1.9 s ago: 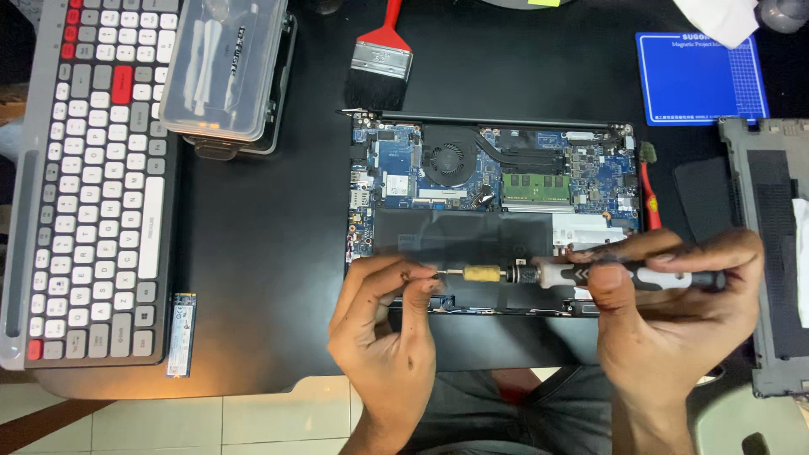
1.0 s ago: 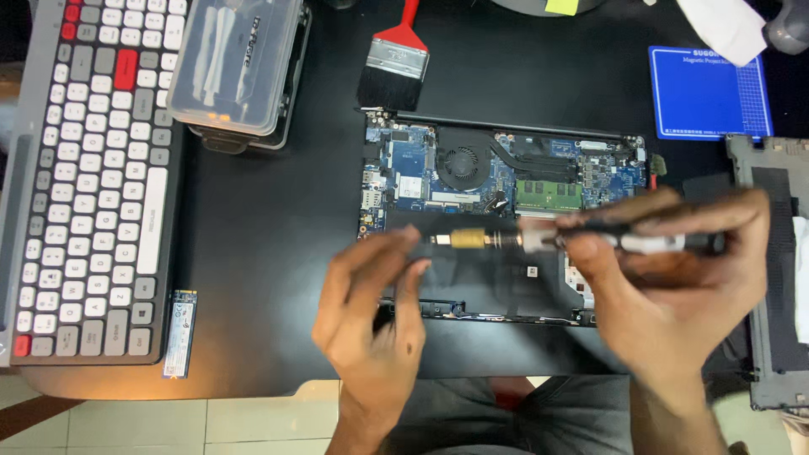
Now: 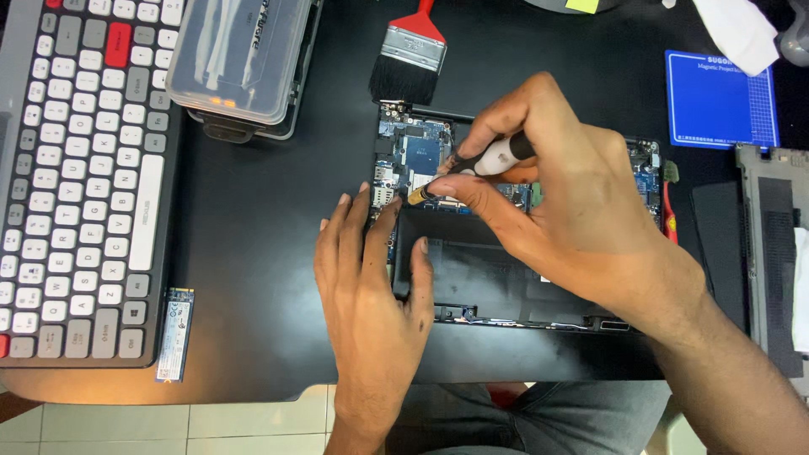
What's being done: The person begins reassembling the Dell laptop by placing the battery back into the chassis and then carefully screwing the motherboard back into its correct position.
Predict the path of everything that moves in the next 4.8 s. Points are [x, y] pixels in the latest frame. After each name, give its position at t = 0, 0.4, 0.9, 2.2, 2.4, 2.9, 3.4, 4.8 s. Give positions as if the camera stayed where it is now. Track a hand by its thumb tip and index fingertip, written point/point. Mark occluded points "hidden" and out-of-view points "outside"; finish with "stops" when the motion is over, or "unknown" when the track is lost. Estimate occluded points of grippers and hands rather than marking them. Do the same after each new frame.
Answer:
black and white precision screwdriver: [478, 166] [449, 170] hidden [417, 171] [427, 174] [429, 189] [429, 176] [429, 185]
right hand: [437, 184]/[476, 144] [446, 193]/[441, 175] [368, 177]/[413, 135] [411, 194]/[416, 158] [400, 205]/[435, 161] [413, 203]/[425, 188] [404, 195]/[425, 166] [395, 215]/[428, 176]

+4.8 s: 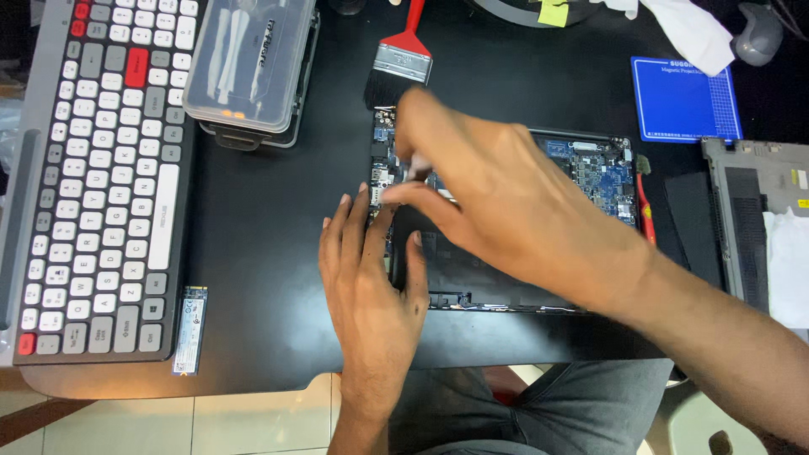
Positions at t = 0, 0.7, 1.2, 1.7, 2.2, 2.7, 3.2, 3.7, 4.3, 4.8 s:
black and white precision screwdriver: [416, 168] [412, 172] [415, 165] [417, 150] [420, 168] [424, 149] [465, 152] [674, 263] [714, 295] [745, 309]
left hand: [410, 237]/[391, 203] [410, 238]/[387, 206] [412, 237]/[390, 201] [409, 236]/[376, 196] [412, 237]/[376, 200] [413, 235]/[380, 197] [415, 234]/[382, 194] [519, 273]/[508, 255] [623, 289]/[632, 285] [663, 295]/[689, 295]
right hand: [388, 197]/[414, 158] [392, 203]/[395, 152] [420, 182]/[401, 156] [391, 184]/[409, 137] [366, 197]/[419, 136] [381, 174]/[415, 134] [424, 179]/[461, 138] [698, 263]/[755, 264] [705, 299]/[745, 289] [721, 317]/[793, 318]

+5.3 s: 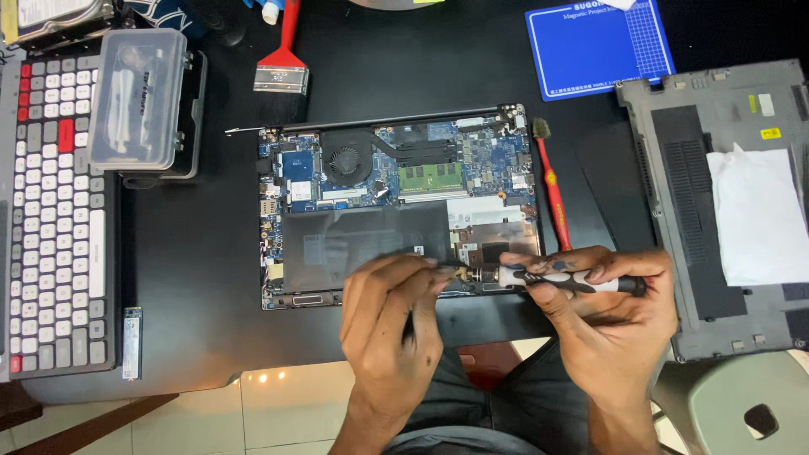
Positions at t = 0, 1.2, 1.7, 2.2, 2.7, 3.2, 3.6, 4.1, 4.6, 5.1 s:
black and white precision screwdriver: [538, 277] [508, 273] [524, 245] [436, 169] [413, 169] [389, 174] [376, 168] [384, 166] [375, 180] [378, 181]
left hand: [431, 271]/[441, 277] [398, 274]/[401, 269] [376, 269]/[366, 239] [381, 246]/[383, 215] [389, 254]/[391, 214] [410, 250]/[383, 211] [409, 250]/[385, 213] stops
right hand: [535, 286]/[599, 282] [523, 276]/[590, 278] [525, 254]/[589, 240] [422, 186]/[445, 139] [403, 195]/[411, 145] [367, 194]/[405, 168] [368, 198]/[386, 156] [356, 167]/[382, 140] [397, 205]/[364, 176] [360, 195]/[393, 175]

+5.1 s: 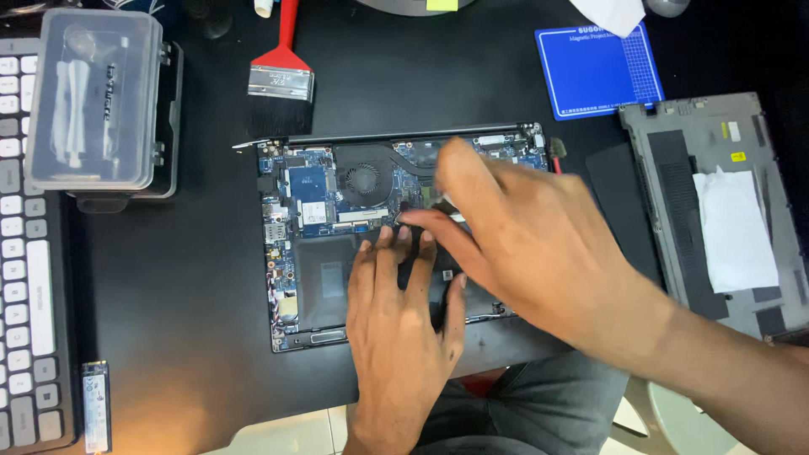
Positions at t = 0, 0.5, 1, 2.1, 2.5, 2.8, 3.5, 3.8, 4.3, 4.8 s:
black and white precision screwdriver: [442, 202] [439, 194] [433, 199] [419, 200] [416, 196] [417, 206] [420, 208] [437, 200] [440, 196] [443, 191]
right hand: [414, 216]/[467, 197] [410, 201]/[445, 178] [439, 222]/[422, 191] [436, 222]/[360, 142] [438, 211]/[411, 198] [435, 221]/[408, 203] [457, 221]/[423, 211] [440, 211]/[427, 193] [395, 187]/[439, 168] [412, 225]/[440, 170]

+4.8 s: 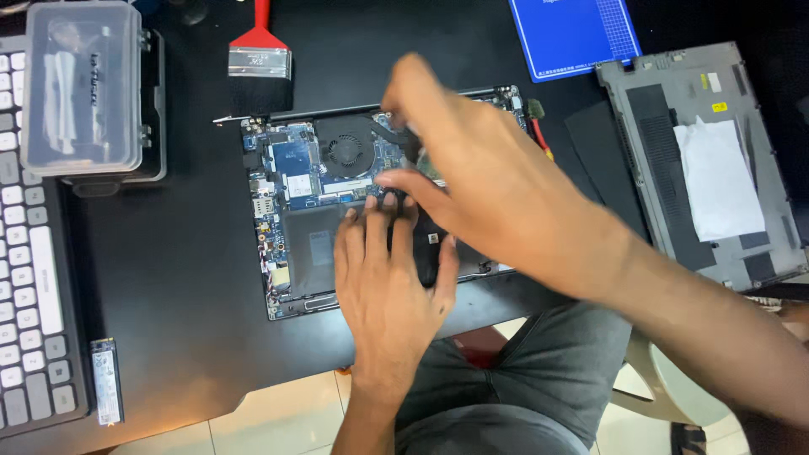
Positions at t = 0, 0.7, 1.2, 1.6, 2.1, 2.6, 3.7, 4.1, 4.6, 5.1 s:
black and white precision screwdriver: [412, 147] [488, 181] [381, 152] [311, 151] [274, 156] [235, 164] [185, 175] [206, 158] [208, 175] [214, 183]
left hand: [445, 236]/[408, 207] [351, 238]/[332, 232] [259, 221]/[251, 215] [285, 243]/[268, 214] [285, 247]/[265, 222] [305, 247]/[267, 225] [286, 268]/[282, 225] [288, 261]/[284, 222] [287, 270]/[286, 224] [295, 272]/[286, 224]
right hand: [386, 184]/[405, 124] [485, 191]/[543, 159] [386, 158]/[424, 118] [299, 169]/[311, 120] [270, 184]/[259, 123] [251, 181]/[218, 166] [282, 172]/[162, 171] [207, 192]/[188, 146] [232, 197]/[193, 180] [238, 202]/[185, 169]

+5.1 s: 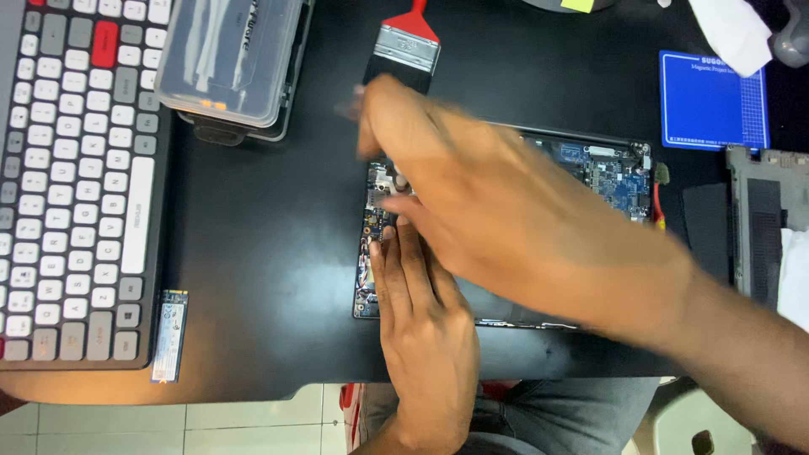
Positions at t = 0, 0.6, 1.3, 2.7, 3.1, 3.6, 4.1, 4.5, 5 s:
black and white precision screwdriver: [399, 181] [671, 248] [765, 339] [799, 390] [764, 378] [773, 381] [783, 341] [737, 206] [653, 187]
left hand: [419, 284]/[417, 230] [488, 282]/[468, 242] [701, 350]/[708, 352] [700, 364]/[704, 360] [654, 343]/[650, 349] [641, 342]/[631, 341] [605, 310]/[600, 289] [532, 276]/[548, 241] [520, 280]/[536, 238]
right hand: [408, 204]/[384, 160] [686, 227]/[769, 231] [777, 347]/outside [764, 389]/outside [781, 393]/outside [773, 377]/outside [798, 343]/outside [696, 214]/[806, 159] [619, 196]/[693, 139]

